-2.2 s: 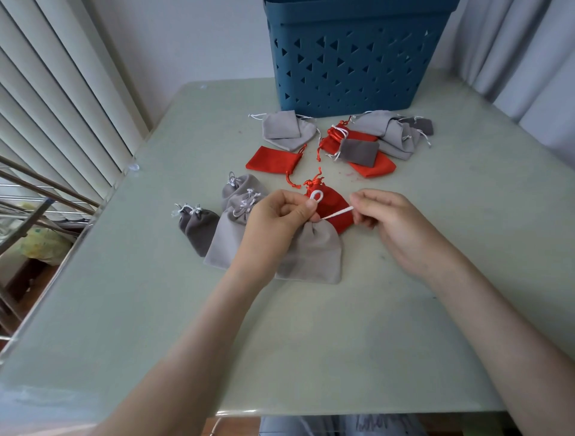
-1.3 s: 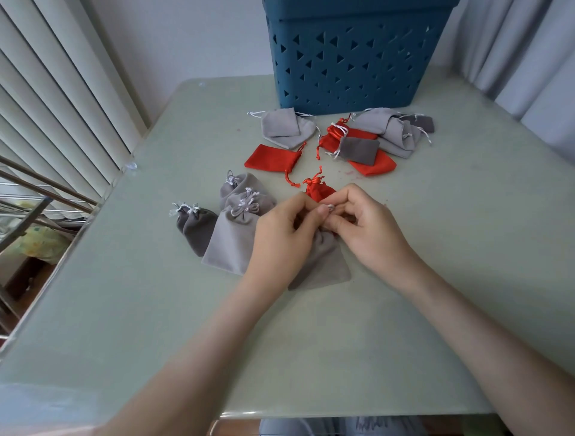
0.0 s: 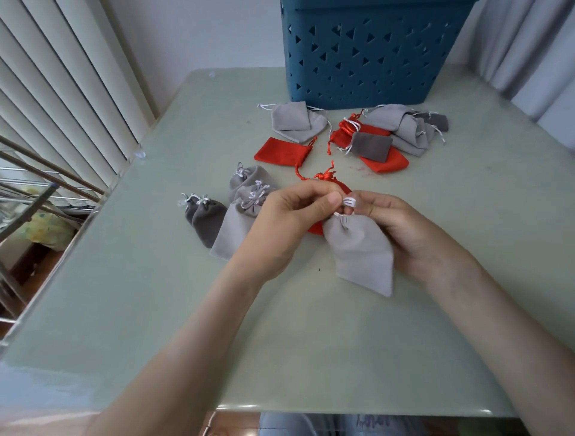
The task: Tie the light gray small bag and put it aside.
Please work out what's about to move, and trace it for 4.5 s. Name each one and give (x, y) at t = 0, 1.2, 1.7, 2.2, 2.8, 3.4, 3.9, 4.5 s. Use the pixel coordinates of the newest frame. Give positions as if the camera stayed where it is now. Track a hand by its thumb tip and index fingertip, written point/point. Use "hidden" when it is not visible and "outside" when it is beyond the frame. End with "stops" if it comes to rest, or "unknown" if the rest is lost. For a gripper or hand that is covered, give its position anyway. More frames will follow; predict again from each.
light gray drawstring pouch: (361, 252) (359, 247) (366, 244) (342, 233) (254, 257) (226, 251) stops
light gray drawstring pouch: (290, 116) (290, 116) (290, 116) (290, 116) (290, 116) (290, 116) (294, 111) (309, 204)
left hand: (340, 199)/(347, 206) (331, 218)/(328, 220) (333, 203)/(326, 206) (315, 187)/(311, 201) (245, 222)/(224, 223) (279, 118)/(285, 113) (279, 109)/(273, 114) (286, 154)/(298, 158)
right hand: (346, 204)/(342, 212) (342, 211)/(335, 218) (340, 206)/(332, 201) (349, 194)/(345, 200) (270, 215)/(268, 203) (331, 123)/(324, 115) (300, 112)/(301, 108) (330, 201)/(315, 179)

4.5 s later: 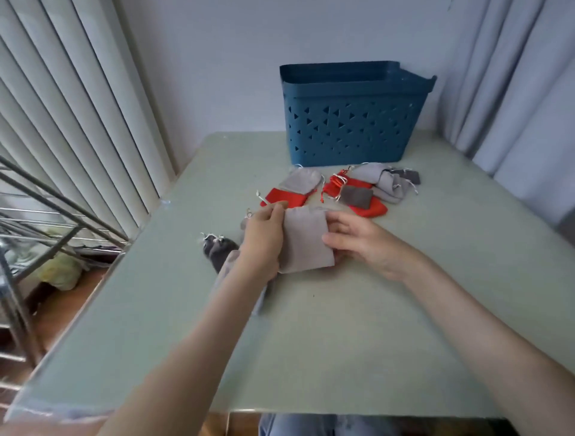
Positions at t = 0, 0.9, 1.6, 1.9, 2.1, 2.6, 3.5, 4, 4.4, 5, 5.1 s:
light gray drawstring pouch: (305, 239) (333, 264) (332, 278) (333, 271) (332, 266) (337, 283) (348, 246) (338, 266) (334, 261) (345, 261) (344, 262)
left hand: (287, 201)/(296, 204) (313, 224)/(326, 238) (315, 235)/(325, 267) (314, 226)/(321, 249) (315, 220)/(327, 236) (316, 232)/(314, 226) (288, 215)/(290, 227) (318, 218)/(316, 221) (322, 223)/(324, 231) (336, 237)/(339, 239) (336, 239)/(338, 242)
right hand: (321, 236)/(309, 220) (341, 218)/(336, 225) (314, 249)/(307, 228) (323, 238)/(318, 225) (328, 234)/(325, 225) (329, 238)/(316, 230) (382, 199)/(377, 206) (322, 240)/(321, 246) (329, 228)/(324, 231) (330, 226)/(332, 223) (327, 226)/(328, 224)

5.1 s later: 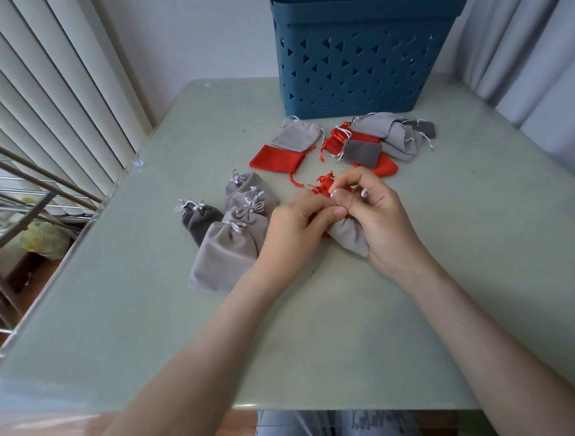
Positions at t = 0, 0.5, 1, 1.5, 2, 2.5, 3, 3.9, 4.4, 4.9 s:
light gray drawstring pouch: (349, 236) (331, 222) (336, 235) (332, 238) (331, 240) (331, 233) (334, 242) (340, 248) (337, 239) (350, 237)
left hand: (341, 208)/(342, 212) (315, 187)/(333, 194) (316, 190)/(321, 191) (319, 201)/(330, 219) (319, 199)/(324, 225) (320, 199)/(332, 217) (319, 190)/(330, 200) (328, 206)/(334, 207) (319, 217)/(320, 221) (317, 196)/(315, 196)
right hand: (329, 192)/(331, 190) (321, 194)/(318, 201) (329, 198)/(340, 223) (325, 209)/(321, 201) (327, 210)/(321, 204) (333, 200)/(331, 202) (321, 203)/(317, 209) (331, 209)/(329, 221) (329, 217)/(332, 222) (332, 197)/(317, 196)

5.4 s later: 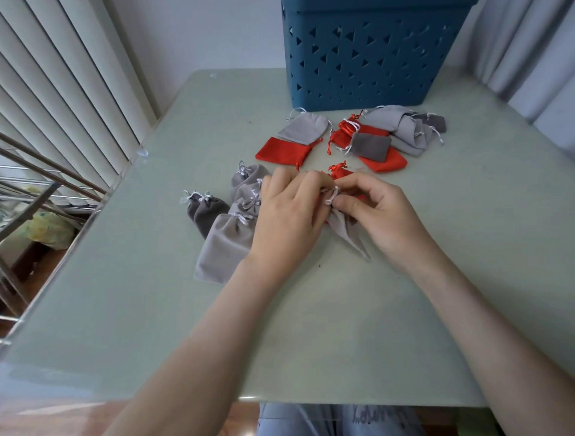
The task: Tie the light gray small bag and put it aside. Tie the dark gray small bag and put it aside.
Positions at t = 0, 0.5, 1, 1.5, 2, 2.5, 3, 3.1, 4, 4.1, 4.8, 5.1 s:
light gray drawstring pouch: (347, 230) (359, 232) (365, 233) (346, 232) (335, 217) (244, 288) (224, 273) stops
dark gray drawstring pouch: (370, 147) (370, 147) (370, 147) (370, 147) (370, 147) (370, 147) (370, 147) (370, 147) (382, 147) (379, 160) (347, 213) (341, 205)
left hand: (328, 184)/(322, 188) (324, 185)/(327, 184) (328, 185)/(328, 185) (314, 190)/(316, 191) (296, 154)/(298, 168) (241, 224)/(230, 228) (318, 160)/(316, 158) (326, 160)/(321, 156) (346, 138)/(341, 159) (351, 139)/(350, 171) (325, 179)/(331, 204) (322, 176)/(337, 180)
right hand: (330, 197)/(324, 190) (338, 191)/(327, 182) (338, 187)/(338, 189) (337, 187)/(338, 193) (331, 191)/(328, 190) (265, 263)/(269, 255) (340, 174)/(338, 177) (370, 164)/(363, 155) (392, 136)/(386, 127) (385, 149)/(382, 139) (351, 183)/(346, 186) (355, 176)/(351, 179)

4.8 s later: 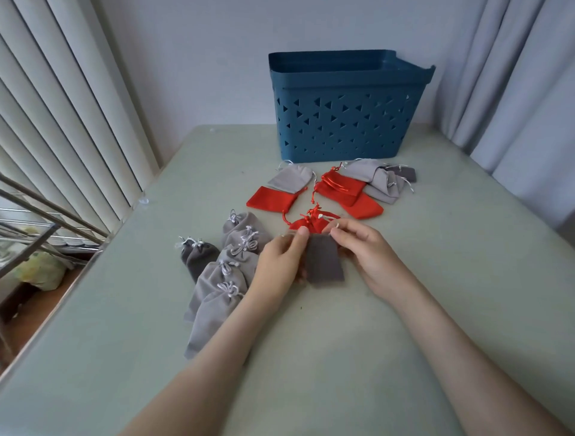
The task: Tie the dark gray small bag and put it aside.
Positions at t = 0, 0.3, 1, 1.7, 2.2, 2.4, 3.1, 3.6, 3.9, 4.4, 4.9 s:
dark gray drawstring pouch: (323, 259) (318, 252) (329, 262) (321, 284) (320, 282) (313, 267) (340, 275) (324, 281) (326, 235) (320, 250) (307, 255)
left hand: (305, 228)/(311, 249) (301, 225)/(315, 229) (288, 217)/(295, 241) (305, 243)/(319, 253) (309, 233)/(315, 261) (301, 229)/(311, 249) (310, 242)/(306, 244) (314, 237)/(314, 240) (281, 223)/(286, 232) (298, 221)/(299, 226) (309, 229)/(309, 223)
right hand: (328, 231)/(323, 234) (331, 225)/(327, 228) (346, 217)/(344, 218) (312, 250)/(304, 231) (308, 252)/(310, 228) (313, 248)/(312, 227) (320, 240)/(316, 232) (320, 234)/(315, 239) (365, 210)/(364, 210) (322, 235)/(319, 228) (315, 240)/(313, 244)

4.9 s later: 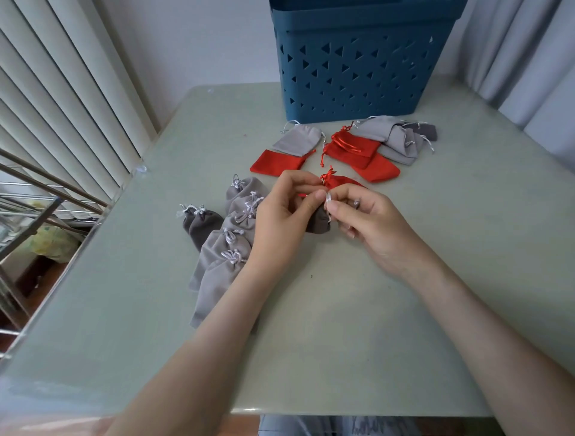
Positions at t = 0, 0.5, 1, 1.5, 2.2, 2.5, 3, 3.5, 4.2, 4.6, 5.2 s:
dark gray drawstring pouch: (318, 220) (320, 227) (338, 239) (322, 225) (325, 242) (344, 237) (336, 237) (336, 238) (334, 236) (333, 239) (330, 236)
left hand: (320, 192)/(320, 185) (326, 189)/(326, 204) (339, 208)/(335, 215) (322, 191)/(331, 199) (321, 207)/(329, 202) (326, 206)/(314, 198) (324, 202)/(312, 197) (324, 209)/(335, 203) (319, 199)/(329, 209) (320, 205)/(330, 208) (324, 200)/(335, 201)
right hand: (326, 204)/(325, 208) (325, 201)/(327, 200) (332, 199)/(333, 197) (330, 198)/(319, 187) (338, 201)/(349, 221) (333, 201)/(329, 209) (331, 206)/(331, 201) (332, 208)/(332, 209) (330, 207)/(332, 208) (327, 209)/(342, 194) (327, 209)/(322, 206)

